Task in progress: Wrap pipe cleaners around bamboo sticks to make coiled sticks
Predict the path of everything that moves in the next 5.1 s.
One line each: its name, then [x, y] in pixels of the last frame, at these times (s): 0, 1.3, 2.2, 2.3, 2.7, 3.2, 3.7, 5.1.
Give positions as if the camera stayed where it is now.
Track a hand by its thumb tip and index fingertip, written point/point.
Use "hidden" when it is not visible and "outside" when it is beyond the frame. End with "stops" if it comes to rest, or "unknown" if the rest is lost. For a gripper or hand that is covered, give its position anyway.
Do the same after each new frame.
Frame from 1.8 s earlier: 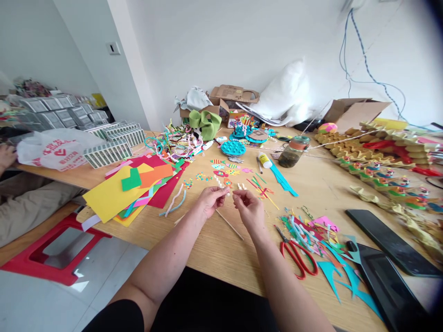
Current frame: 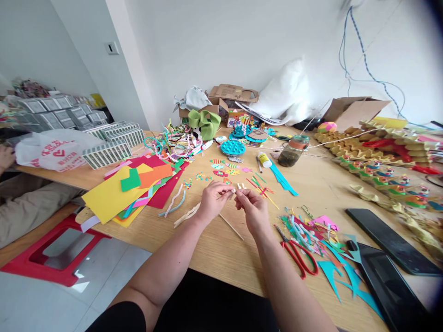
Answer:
cream pipe cleaner: [234, 191] [233, 193] [231, 195] [231, 195] [231, 195] [232, 194] [233, 193] [242, 184]
left hand: [234, 192]/[236, 189] [231, 193]/[235, 193] [228, 196]/[231, 199] [229, 196]/[230, 200] [228, 196]/[227, 201] [229, 195]/[228, 201] [233, 192]/[235, 192] [235, 196]/[235, 198]

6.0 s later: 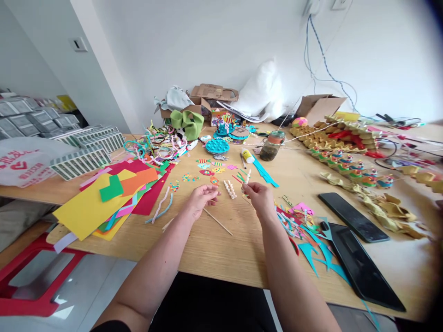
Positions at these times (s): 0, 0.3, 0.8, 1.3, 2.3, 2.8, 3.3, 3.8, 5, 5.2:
cream pipe cleaner: [248, 177] [238, 179] [235, 185] stops
bamboo stick: [215, 219] [215, 219] [215, 219] [215, 219] [213, 217] [215, 216] [215, 193] [220, 187] [234, 181] [234, 181]
cream pipe cleaner: [168, 224] [168, 224] [168, 224] [168, 224] [168, 224] [168, 224] [178, 215] [184, 204] [201, 198] [201, 197]
left hand: [220, 193]/[218, 189] [219, 193]/[218, 190] [222, 193]/[221, 192] [222, 193]/[222, 192] [179, 174]/[175, 173] [163, 171]/[160, 168] [174, 222]/[173, 223] [174, 214]/[174, 216] [190, 206]/[190, 200] [189, 206]/[191, 199]
right hand: [243, 184]/[243, 189] [239, 184]/[238, 188] [239, 190]/[238, 192] [238, 187]/[239, 194] [211, 214]/[218, 214] [216, 213]/[217, 217] [217, 196]/[217, 200] [216, 190]/[216, 188] [219, 182]/[219, 188] [219, 183]/[221, 189]

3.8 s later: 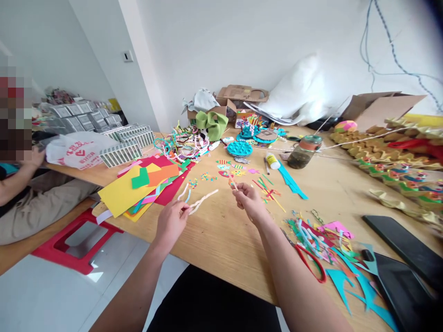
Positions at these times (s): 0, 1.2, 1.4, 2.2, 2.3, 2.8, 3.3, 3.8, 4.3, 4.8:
bamboo stick: [237, 189] [253, 185] [253, 185] [253, 186] [254, 186] [253, 187] [251, 188] [247, 188] [231, 200] [231, 201]
cream pipe cleaner: [199, 201] [216, 197] [216, 197] [218, 196] [219, 196] [220, 198] [215, 193] [215, 197] [223, 216] [230, 219]
left hand: [189, 209]/[190, 211] [205, 204]/[206, 197] [204, 203]/[206, 197] [201, 202]/[202, 197] [202, 204]/[204, 199] [203, 202]/[201, 204] [201, 200]/[199, 204] [203, 204]/[205, 203] [214, 206]/[218, 196] [218, 204]/[218, 203]
right hand: [232, 192]/[232, 189] [236, 184]/[236, 190] [237, 185]/[238, 191] [240, 185]/[235, 188] [240, 185]/[236, 188] [244, 182]/[235, 189] [235, 188]/[235, 191] [232, 192]/[230, 198] [218, 218]/[223, 220] [215, 217]/[225, 215]

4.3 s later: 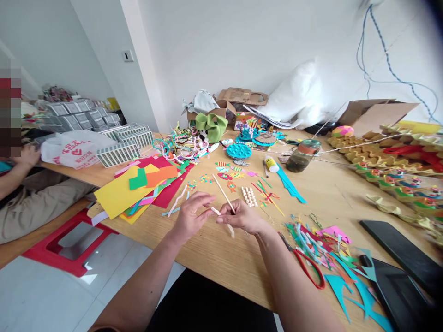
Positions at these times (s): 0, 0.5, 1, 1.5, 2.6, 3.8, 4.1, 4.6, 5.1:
bamboo stick: [230, 204] [231, 204] [231, 204] [234, 199] [232, 200] [237, 198] [236, 197] [230, 211] [220, 214]
cream pipe cleaner: [223, 219] [230, 222] [230, 222] [229, 216] [231, 220] [237, 221] [234, 216] [230, 224] [232, 224]
left hand: [213, 210]/[217, 199] [218, 207]/[217, 206] [216, 203]/[215, 204] [213, 196]/[214, 199] [217, 198]/[215, 201] [223, 195]/[224, 197] [219, 193]/[220, 194] [219, 198]/[222, 197] [221, 198]/[222, 198]
right hand: [217, 222]/[222, 224] [214, 220]/[224, 219] [215, 215]/[221, 220] [217, 206]/[223, 214] [217, 203]/[219, 210] [223, 200]/[226, 206] [228, 192]/[225, 205] [217, 210]/[224, 224] [225, 199]/[225, 206]

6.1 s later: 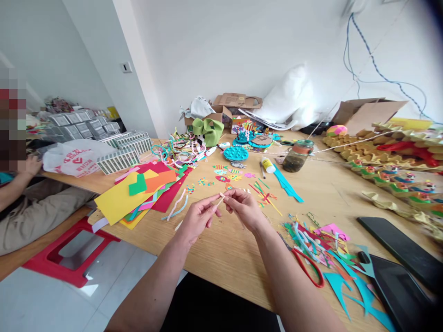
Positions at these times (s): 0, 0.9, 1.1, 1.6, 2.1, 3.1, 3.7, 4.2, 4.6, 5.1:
bamboo stick: [207, 213] [203, 222] [201, 214] [194, 195] [203, 207] [205, 211] [201, 214] [198, 220] [197, 220] [201, 215]
cream pipe cleaner: [233, 205] [232, 209] [230, 209] [231, 221] [232, 211] [231, 208] [228, 204] [227, 203] [227, 204] [222, 203]
left hand: [220, 206]/[221, 194] [213, 201]/[216, 192] [196, 190]/[195, 183] [181, 185]/[168, 177] [209, 209]/[215, 206] [219, 207]/[220, 196] [208, 209]/[220, 195] [208, 213]/[221, 197] [208, 213]/[220, 196] [216, 201]/[216, 203]
right hand: [224, 199]/[223, 198] [225, 196]/[225, 198] [222, 201]/[223, 201] [216, 212]/[217, 213] [225, 202]/[224, 200] [222, 201]/[224, 201] [223, 197]/[223, 203] [222, 199]/[224, 203] [221, 200]/[224, 204] [217, 202]/[220, 205]

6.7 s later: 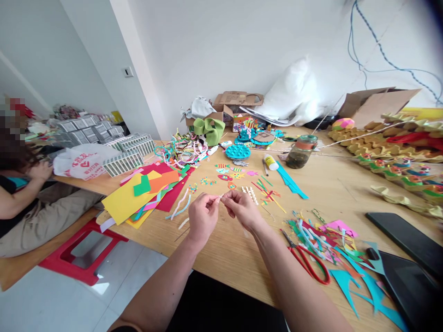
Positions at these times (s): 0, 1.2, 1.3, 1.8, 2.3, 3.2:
bamboo stick: [199, 219] [205, 214] [205, 214] [203, 210] [202, 212] [215, 221]
cream pipe cleaner: [224, 200] [233, 212] [233, 212] [235, 214] [232, 211] [217, 183]
left hand: [218, 199]/[220, 200] [222, 198]/[220, 200] [222, 199]/[221, 202] [220, 199]/[219, 200] [219, 198]/[220, 199] [215, 185]/[215, 182]
right hand: [221, 199]/[223, 203] [221, 200]/[224, 204] [221, 201]/[224, 205] [221, 201]/[223, 205] [222, 201]/[224, 203] [227, 191]/[222, 191]

